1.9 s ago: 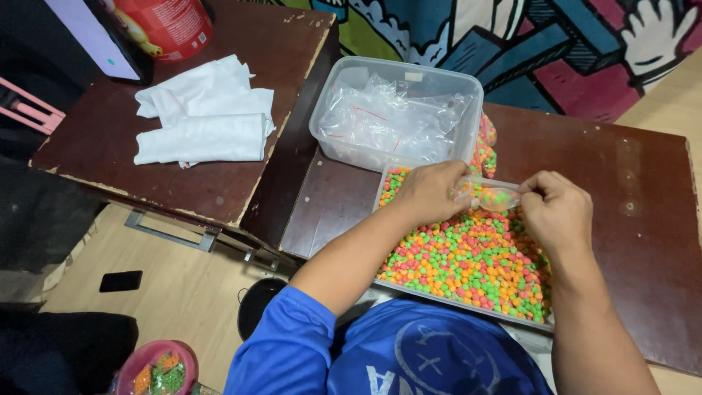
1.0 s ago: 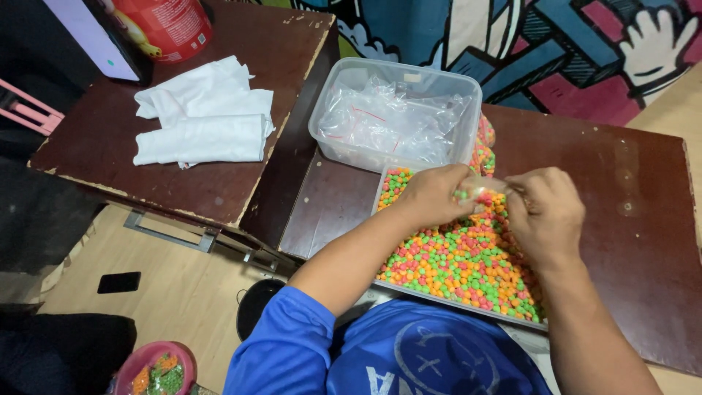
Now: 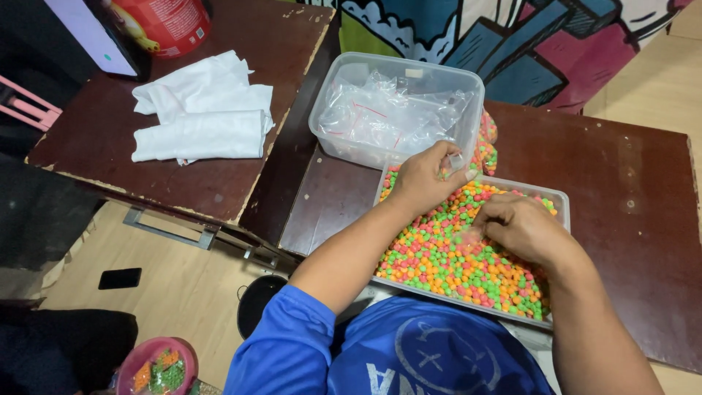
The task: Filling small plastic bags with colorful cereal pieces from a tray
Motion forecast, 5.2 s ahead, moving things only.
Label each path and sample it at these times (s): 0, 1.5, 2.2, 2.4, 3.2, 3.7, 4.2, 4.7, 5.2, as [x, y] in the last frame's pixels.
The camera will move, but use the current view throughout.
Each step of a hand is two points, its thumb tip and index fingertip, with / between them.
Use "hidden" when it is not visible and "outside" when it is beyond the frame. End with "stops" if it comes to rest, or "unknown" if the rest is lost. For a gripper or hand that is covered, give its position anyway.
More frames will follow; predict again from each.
clear plastic spoon: [472, 236] [502, 176] [469, 224] [473, 233] [476, 234] [483, 230] [487, 219] [486, 192] [487, 186]
small zip bag of cereal: [453, 167] [467, 185] [462, 176] [462, 176] [462, 182] [462, 182] [461, 182] [469, 195] [454, 168]
left hand: [471, 174]/[457, 156] [481, 196]/[472, 169] [476, 191]/[464, 165] [474, 189]/[462, 164] [471, 193]/[463, 168] [469, 193]/[461, 170] [468, 194]/[462, 169] [476, 209]/[470, 183] [473, 178]/[460, 152]
right hand: [489, 228]/[476, 236] [531, 180]/[524, 177] [491, 220]/[489, 217] [488, 227]/[490, 224] [493, 227]/[490, 227] [499, 218]/[499, 218] [506, 209]/[496, 210] [503, 192]/[500, 184] [508, 190]/[506, 181]

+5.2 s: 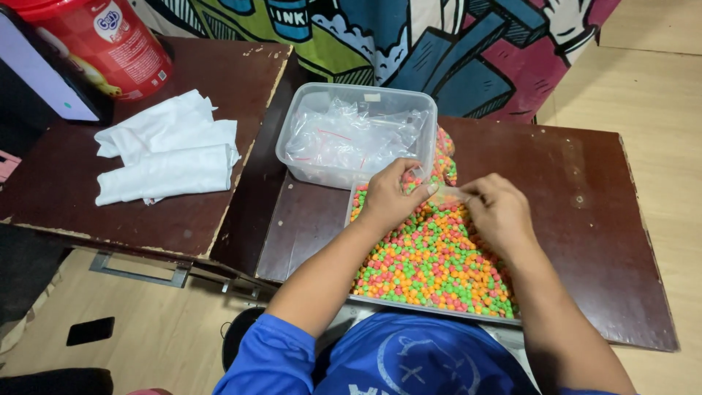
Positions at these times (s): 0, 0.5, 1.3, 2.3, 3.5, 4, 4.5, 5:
clear plastic spoon: [448, 195] [437, 235] [452, 218] [450, 193] [441, 237] [451, 204] [457, 182] [437, 226]
small zip bag of cereal: [415, 182] [419, 186] [423, 196] [411, 184] [421, 192] [429, 206] [424, 194] [408, 182]
left hand: [432, 190]/[418, 166] [435, 194]/[420, 170] [431, 205]/[422, 183] [429, 184]/[418, 166] [431, 203]/[421, 181] [433, 212]/[427, 193] [441, 206]/[431, 188] [420, 175]/[416, 164]
right hand: [466, 198]/[463, 190] [452, 226]/[448, 225] [474, 208]/[467, 207] [470, 194]/[466, 187] [463, 228]/[454, 232] [477, 203]/[471, 201] [482, 183]/[477, 179] [455, 222]/[449, 217]

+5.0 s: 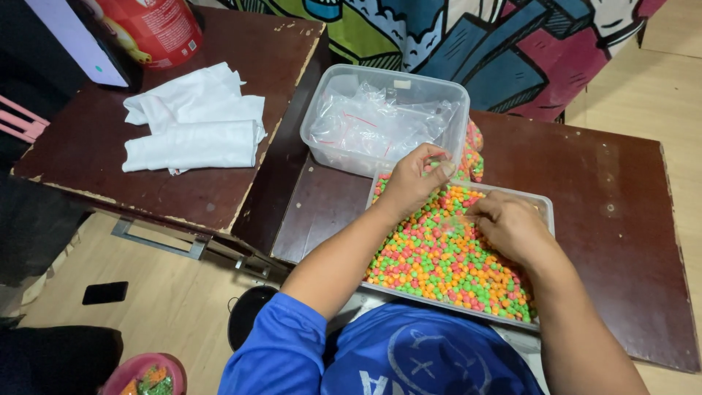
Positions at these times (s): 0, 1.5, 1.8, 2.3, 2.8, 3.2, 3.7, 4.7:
clear plastic spoon: [461, 222] [486, 201] [478, 194] [467, 193] [491, 177] [462, 212] [466, 236] [466, 193]
small zip bag of cereal: [437, 173] [450, 191] [457, 202] [459, 200] [446, 180] [431, 174] [446, 182] [457, 201]
left hand: [450, 168]/[447, 156] [459, 200]/[454, 179] [462, 215]/[458, 190] [467, 216]/[468, 183] [464, 192]/[458, 159] [439, 154]/[439, 145] [461, 196]/[453, 170] [464, 216]/[464, 186]
right hand: [480, 219]/[474, 214] [519, 199]/[507, 198] [503, 196]/[497, 190] [496, 199]/[478, 197] [531, 188]/[517, 183] [483, 212]/[476, 205] [481, 227]/[476, 230] [488, 201]/[477, 196]

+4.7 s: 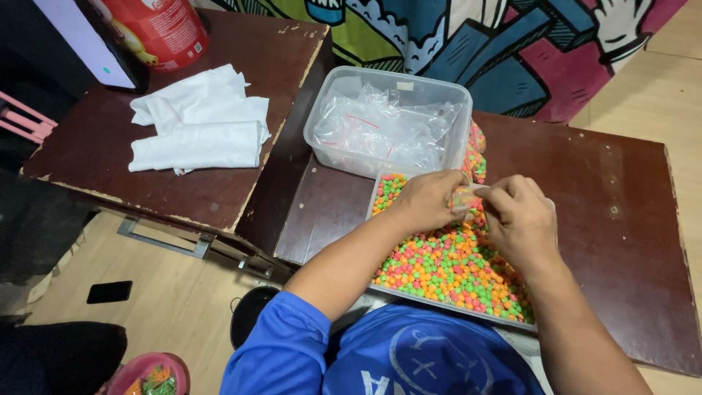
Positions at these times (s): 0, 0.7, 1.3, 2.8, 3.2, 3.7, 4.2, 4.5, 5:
clear plastic spoon: [468, 194] [462, 209] [472, 234] [497, 180] [462, 228] [469, 239] [483, 218] [480, 212] [468, 199]
small zip bag of cereal: [460, 202] [438, 171] [440, 171] [447, 180] [435, 178] [445, 178] [449, 188] [449, 192] [458, 204]
left hand: [467, 218]/[466, 187] [458, 172]/[449, 150] [461, 177]/[449, 156] [463, 192]/[459, 163] [448, 168]/[444, 151] [461, 187]/[454, 163] [455, 197]/[452, 174] [455, 199]/[454, 175] [467, 218]/[466, 187]
right hand: [490, 202]/[480, 197] [487, 213]/[480, 206] [491, 223]/[485, 228] [528, 191]/[518, 178] [484, 222]/[479, 220] [485, 229]/[484, 231] [504, 207]/[501, 213] [511, 207]/[496, 211] [489, 201]/[480, 193]

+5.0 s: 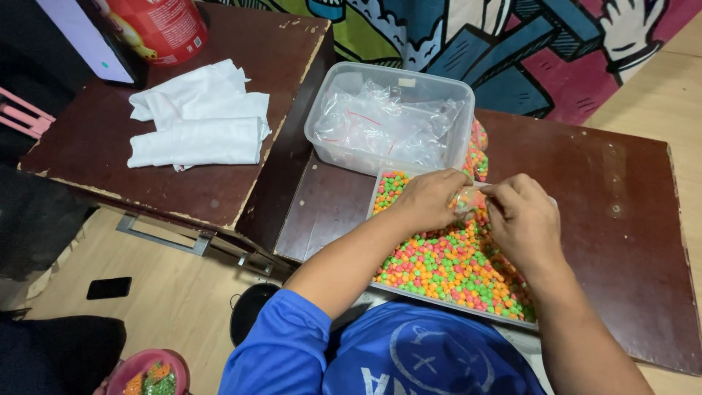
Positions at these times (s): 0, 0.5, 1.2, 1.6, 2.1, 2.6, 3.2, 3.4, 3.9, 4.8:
clear plastic spoon: [472, 197] [479, 215] [468, 236] stops
small zip bag of cereal: [461, 203] [449, 178] [475, 194] [471, 193] [467, 180] [472, 185] [473, 198] stops
left hand: [470, 217]/[469, 186] [465, 189]/[463, 154] [483, 214]/[490, 184] [478, 221]/[478, 186] [473, 182]/[468, 159] [475, 188]/[472, 171] [479, 215]/[480, 180] [478, 194]/[474, 190] [478, 197]/[474, 193] [474, 191]/[471, 180]
right hand: [493, 200]/[484, 192] [505, 207]/[499, 201] [501, 186]/[502, 190] [496, 187]/[497, 187] [472, 211]/[481, 199] [463, 211]/[477, 205] [491, 190]/[491, 186] [488, 191]/[485, 188] [483, 197]/[485, 197] [501, 190]/[502, 191]

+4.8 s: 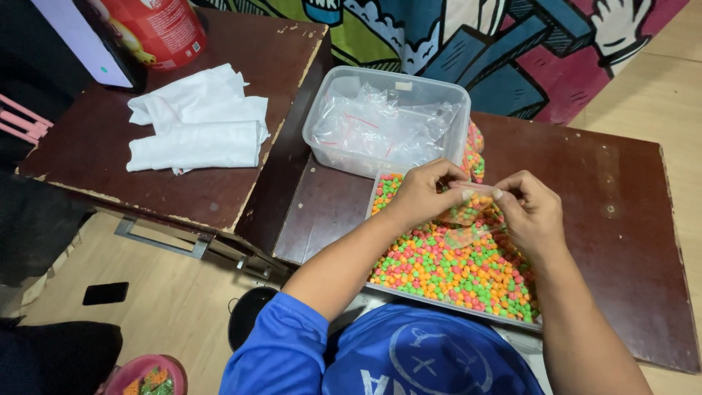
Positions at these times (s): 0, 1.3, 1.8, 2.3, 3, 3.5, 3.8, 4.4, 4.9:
small zip bag of cereal: [471, 203] [526, 163] [496, 170] [479, 172] stops
empty clear zip bag: hidden hidden hidden hidden hidden hidden [401, 140] [412, 104] [406, 108]
left hand: [469, 193]/[466, 181] [455, 176]/[450, 166] [452, 175]/[450, 167] [450, 174]/[449, 168] [414, 151]/[410, 140] [394, 141]/[396, 137] [397, 138]/[396, 132] [402, 100]/[400, 104] [394, 106]/[393, 108]
right hand: [496, 191]/[497, 192] [556, 160]/[559, 169] [505, 171]/[513, 174] [491, 170]/[487, 173] [479, 201]/[479, 200] stops

